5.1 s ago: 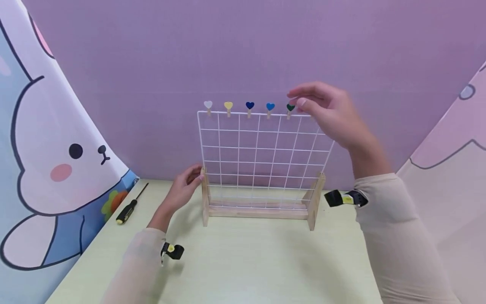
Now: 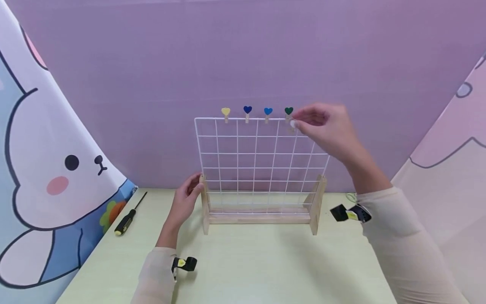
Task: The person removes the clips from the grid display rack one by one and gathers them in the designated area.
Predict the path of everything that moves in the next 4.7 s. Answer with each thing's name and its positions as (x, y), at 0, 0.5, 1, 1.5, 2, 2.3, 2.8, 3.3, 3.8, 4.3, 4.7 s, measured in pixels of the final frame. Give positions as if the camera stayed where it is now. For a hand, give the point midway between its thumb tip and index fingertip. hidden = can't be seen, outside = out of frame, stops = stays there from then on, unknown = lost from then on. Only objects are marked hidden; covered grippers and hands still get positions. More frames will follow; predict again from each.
white heart clip: (293, 125) (321, 155) (334, 186) (334, 209) (333, 221) (330, 226) (329, 228) stops
right hand: (291, 121) (320, 153) (332, 184) (334, 206) (332, 219) (329, 224) (327, 227) (326, 227) (327, 226) (346, 187) (360, 142)

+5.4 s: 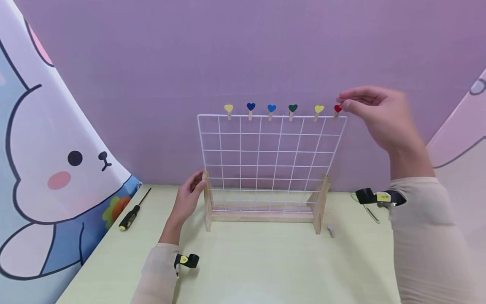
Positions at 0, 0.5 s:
right hand: (340, 101) (306, 90)

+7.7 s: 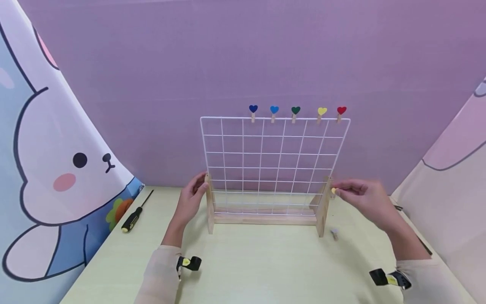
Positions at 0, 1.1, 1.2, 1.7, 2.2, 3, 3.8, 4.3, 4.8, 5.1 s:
pale yellow heart clip: (333, 192) (341, 241) (341, 243) (339, 245) stops
right hand: (333, 191) (340, 239) (339, 241) (337, 245) (336, 245) (335, 246) (349, 228) (358, 180) (356, 133) (340, 116)

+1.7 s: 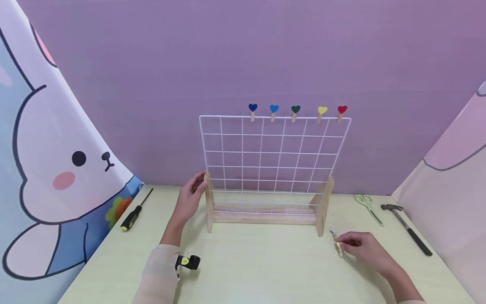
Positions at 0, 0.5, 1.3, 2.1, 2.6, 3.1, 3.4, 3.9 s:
right hand: (337, 245) (336, 245) (335, 246) (349, 228) (358, 180) (356, 133) (340, 115) (318, 97)

